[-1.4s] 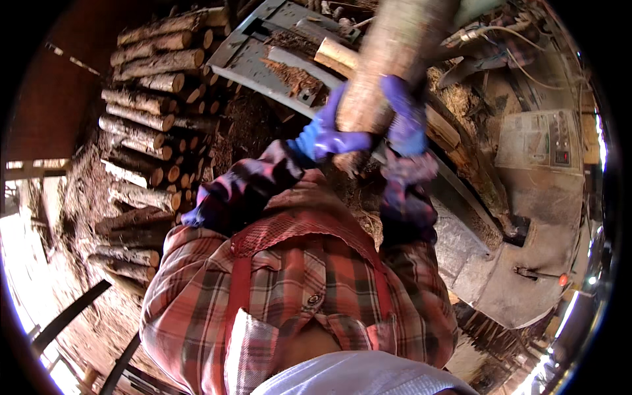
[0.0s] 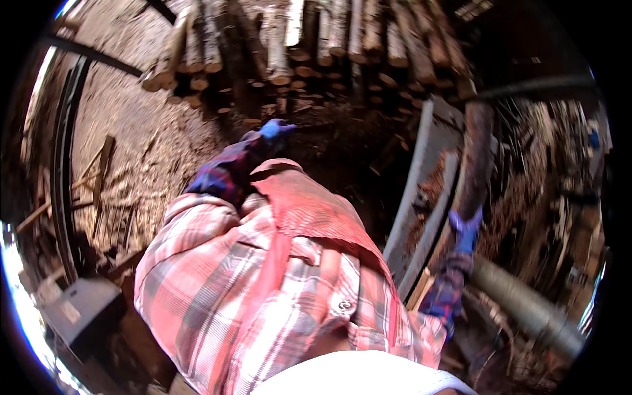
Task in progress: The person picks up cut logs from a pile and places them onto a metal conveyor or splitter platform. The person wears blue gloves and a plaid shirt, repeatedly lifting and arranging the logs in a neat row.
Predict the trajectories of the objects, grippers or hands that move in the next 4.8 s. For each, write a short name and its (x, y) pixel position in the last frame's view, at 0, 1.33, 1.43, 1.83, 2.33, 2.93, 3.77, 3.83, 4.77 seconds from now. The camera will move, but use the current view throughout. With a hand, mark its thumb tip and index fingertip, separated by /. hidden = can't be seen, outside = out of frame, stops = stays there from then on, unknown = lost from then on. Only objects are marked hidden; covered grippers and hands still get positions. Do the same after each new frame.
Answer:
dark brown bark log: (475, 163) (462, 214) (462, 214) (462, 214) (462, 214) hidden hidden hidden hidden
pale split wood piece: (295, 22) (292, 16) outside hidden hidden hidden hidden hidden hidden
grey bark log: (278, 44) (279, 42) (278, 30) (305, 43) (399, 108) (465, 160) (389, 330) stops
grey-brown bark log: (235, 49) (235, 49) (235, 49) (235, 49) (235, 49) (235, 49) (240, 69) (241, 71) (349, 87)
left hand: (294, 126)/(291, 132) (282, 69)/(288, 68) (286, 66)/(293, 57) (285, 68)/(302, 74) (393, 104)/(403, 98) (363, 116)/(357, 114) (261, 103)/(241, 108) (259, 100)/(239, 104) (321, 133)/(333, 130)
right hand: (452, 210)/(475, 202) (301, 51)/(303, 48) (295, 20)/(296, 12) (315, 32)/(303, 41) (376, 133)/(409, 125) (455, 185)/(480, 180) (322, 150)/(342, 136) (317, 156)/(338, 144) (354, 86)/(341, 87)

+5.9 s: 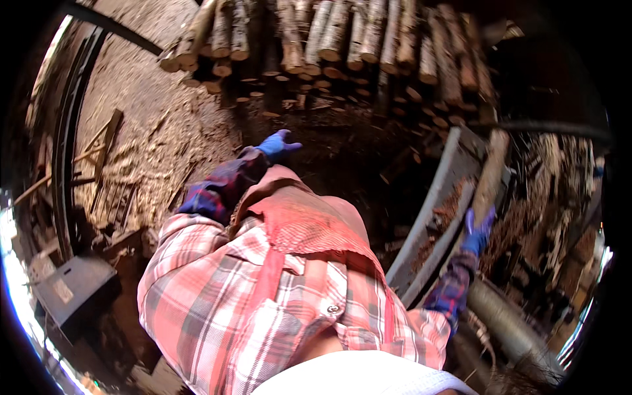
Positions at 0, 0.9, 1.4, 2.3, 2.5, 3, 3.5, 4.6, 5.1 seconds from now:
grey-brown bark log: (489, 183) (457, 246) (457, 246) (457, 246) (457, 246) (457, 246) (457, 246) hidden hidden
reddish-brown log: (290, 38) (297, 16) (473, 176) (425, 349) (413, 350) (363, 379) (405, 360) (451, 249) (455, 238)
brown log with branch stub: (221, 28) (221, 28) (221, 28) (221, 28) (221, 28) (221, 28) (221, 28) (221, 28) (201, 9)
left hand: (301, 143)/(292, 134) (295, 40)/(301, 41) (387, 181)/(417, 155) (388, 316)/(395, 310) (381, 325)/(385, 321) (352, 369)/(346, 366) (380, 323)/(381, 321) (332, 161)/(326, 154) (227, 50)/(208, 55)
right hand: (471, 214)/(492, 211) (348, 166)/(365, 162) (419, 163)/(436, 163) (402, 321)/(409, 318) (393, 330)/(395, 322) (353, 362)/(353, 352) (394, 349)/(403, 339) (439, 275)/(456, 277) (430, 183)/(448, 183)

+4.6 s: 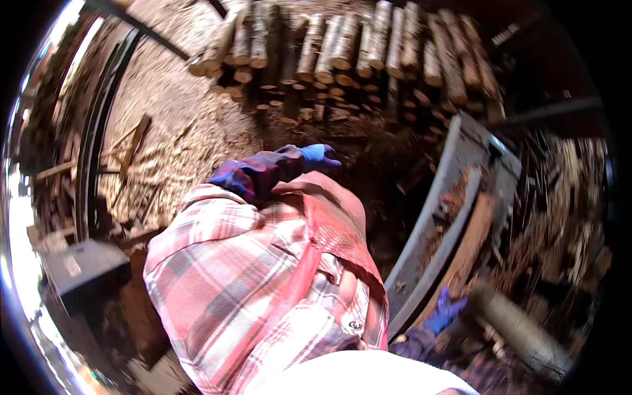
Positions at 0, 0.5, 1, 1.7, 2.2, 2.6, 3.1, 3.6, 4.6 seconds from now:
reddish-brown log: (462, 259) (463, 241) hidden hidden hidden hidden hidden hidden hidden
brown log with branch stub: (242, 35) (229, 35) (231, 21) (479, 178) (486, 200) (485, 204) (451, 260) (451, 260) hidden
rough grey bark log: (259, 36) (259, 36) (259, 36) (259, 36) (259, 36) (242, 37) (244, 31) (383, 93) (507, 215)
left hand: (339, 168)/(335, 162) (247, 67)/(229, 70) (234, 45)/(245, 46) (367, 193)/(386, 166) (331, 172)/(339, 149) (270, 64)/(249, 60) (254, 58)/(247, 47) (329, 144)/(353, 115) (354, 149)/(357, 133)
right hand: (450, 289)/(469, 292) (436, 186)/(455, 186) (295, 78)/(311, 65) (472, 166)/(479, 152) (452, 243)/(460, 243) (487, 193)/(497, 195) (338, 114)/(360, 107) (385, 118)/(389, 114) (493, 199)/(514, 196)

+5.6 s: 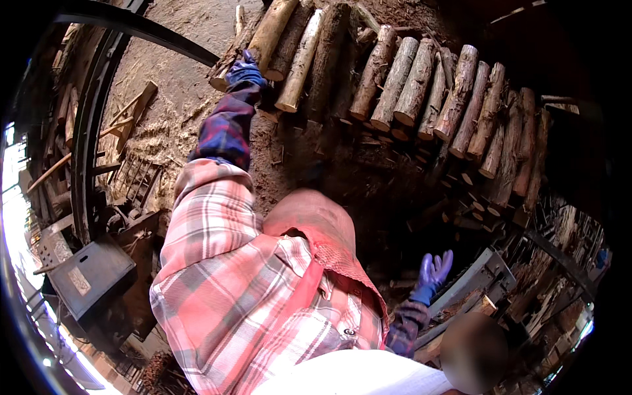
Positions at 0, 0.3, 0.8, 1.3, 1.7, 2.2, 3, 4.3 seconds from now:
smooth yellowish log: (271, 32) (279, 56) (407, 266) (448, 361) (473, 362) (480, 302) (383, 380) (383, 380)
knotty log with peeling bark: (233, 54) (233, 54) (233, 54) (233, 54) (233, 54) (233, 54) (254, 25) (419, 394)
left hand: (267, 81)/(242, 52) (281, 74)/(283, 72) (362, 230)/(385, 201) (438, 314)/(457, 297) (471, 360)/(498, 347) (333, 182)/(316, 155) (249, 66)/(232, 39) (423, 347)/(417, 343)
right hand: (429, 257)/(450, 252) (389, 185)/(391, 168) (428, 217)/(415, 199) (424, 331)/(438, 313) (457, 339)/(476, 340) (434, 326)/(445, 324) (426, 279)/(449, 276) (406, 394)/(418, 385)

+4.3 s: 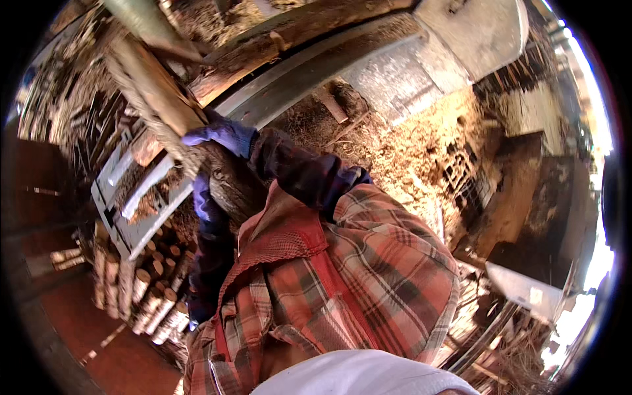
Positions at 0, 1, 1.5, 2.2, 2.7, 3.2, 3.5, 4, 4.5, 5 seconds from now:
knotty log with peeling bark: (178, 123) (98, 148) (172, 125) (322, 33) hidden hidden hidden hidden hidden hidden
clump of sawdust and bark: hidden hidden hidden (456, 128) (456, 128) (453, 132) (453, 129) (464, 136) (510, 148) hidden
left hand: (190, 180)/(202, 162) (103, 210)/(86, 172) (139, 170)/(132, 144) (394, 153)/(386, 150) (407, 131)/(408, 136) (408, 127)/(408, 132) (410, 128)/(408, 133) (419, 135)/(416, 140) (457, 142)/(451, 147) (457, 119)/(449, 123)
right hand: (193, 138)/(190, 112) (136, 216)/(134, 175) (361, 246)/(361, 248) (445, 196)/(438, 198) (447, 165)/(442, 167) (444, 157)/(439, 158) (439, 163)/(442, 156) (453, 163)/(449, 163) (490, 173)/(489, 174) (484, 166)/(481, 168)

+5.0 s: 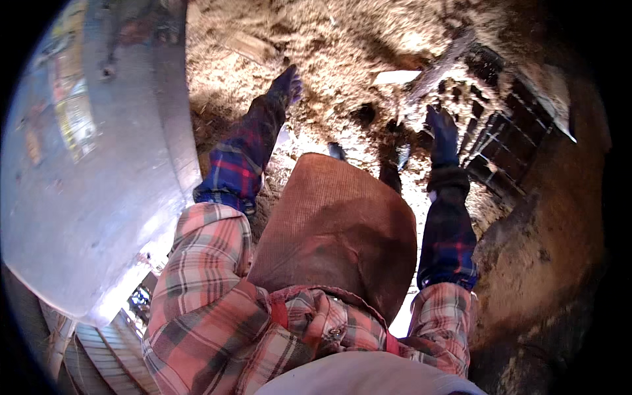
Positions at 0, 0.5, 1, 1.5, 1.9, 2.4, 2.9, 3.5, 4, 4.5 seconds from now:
dark rough bark log: hidden hidden hidden hidden hidden hidden (285, 352) (305, 335) (294, 346) (220, 339)
slim pale log: hidden hidden hidden hidden hidden hidden (281, 347) (287, 345) (270, 352) (233, 322)
left hand: (295, 66)/(302, 75) (293, 72)/(303, 69) (320, 68)/(320, 62) (386, 31)/(387, 21) (297, 216)/(304, 213) (249, 288)/(244, 285) (265, 329)/(262, 325) (305, 327)/(316, 334) (301, 348)/(300, 343) (231, 336)/(229, 328)
right hand: (432, 111)/(438, 106) (376, 82)/(376, 74) (356, 107)/(353, 101) (426, 91)/(425, 86) (415, 195)/(416, 189) (239, 273)/(237, 266) (271, 302)/(271, 298) (302, 324)/(298, 315) (268, 335)/(276, 329) (256, 310)/(259, 304)

